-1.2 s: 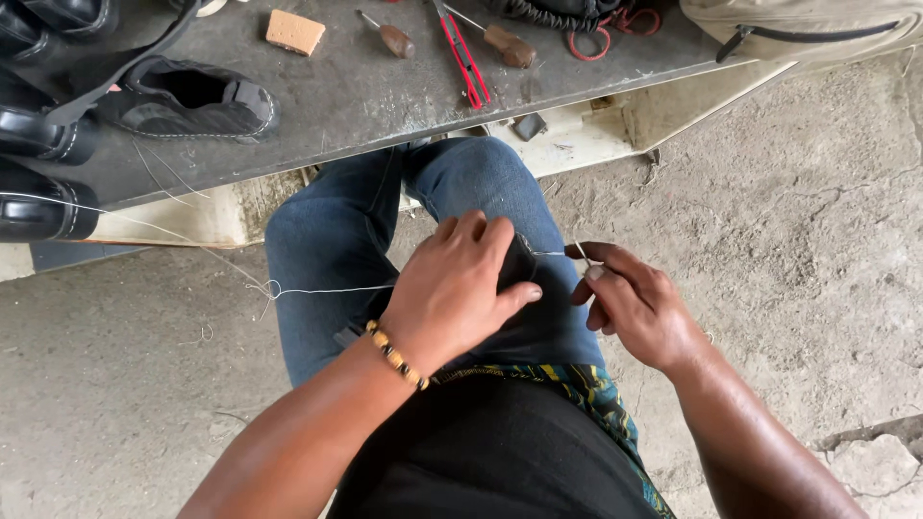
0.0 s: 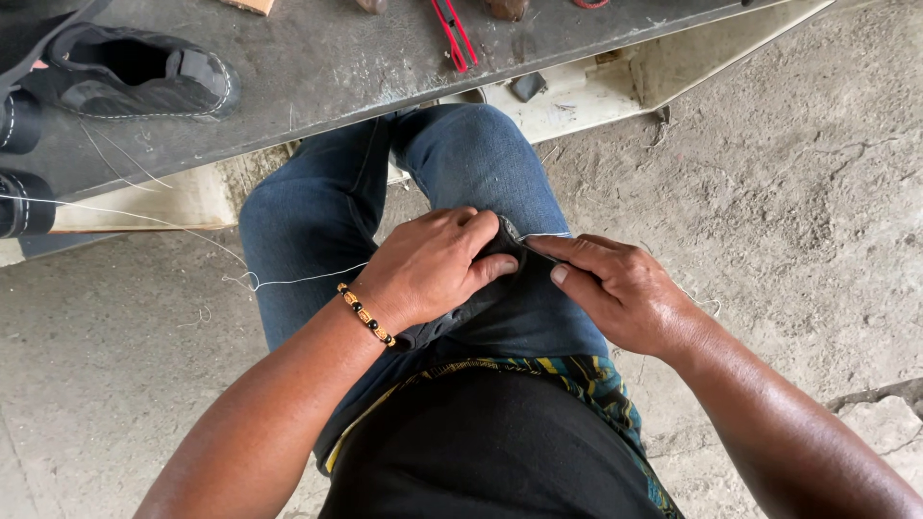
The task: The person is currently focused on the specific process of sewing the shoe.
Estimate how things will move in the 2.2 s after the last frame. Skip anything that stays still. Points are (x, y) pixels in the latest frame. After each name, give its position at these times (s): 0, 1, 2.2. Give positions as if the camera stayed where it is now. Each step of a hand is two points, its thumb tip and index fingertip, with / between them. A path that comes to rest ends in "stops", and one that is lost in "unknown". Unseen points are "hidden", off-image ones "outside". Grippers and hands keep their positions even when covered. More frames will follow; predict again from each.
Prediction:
black shoe with white lettering: (469, 298) (493, 284) (450, 283)
dark-handled stitching awl: (548, 255) (537, 239) (568, 259)
white sewing thread: (310, 277) (315, 272) (269, 283)
left hand: (515, 270)/(481, 256) (520, 262)/(507, 253) (412, 294)/(430, 239)
right hand: (554, 275)/(526, 246) (550, 258)/(574, 266) (567, 277)/(564, 261)

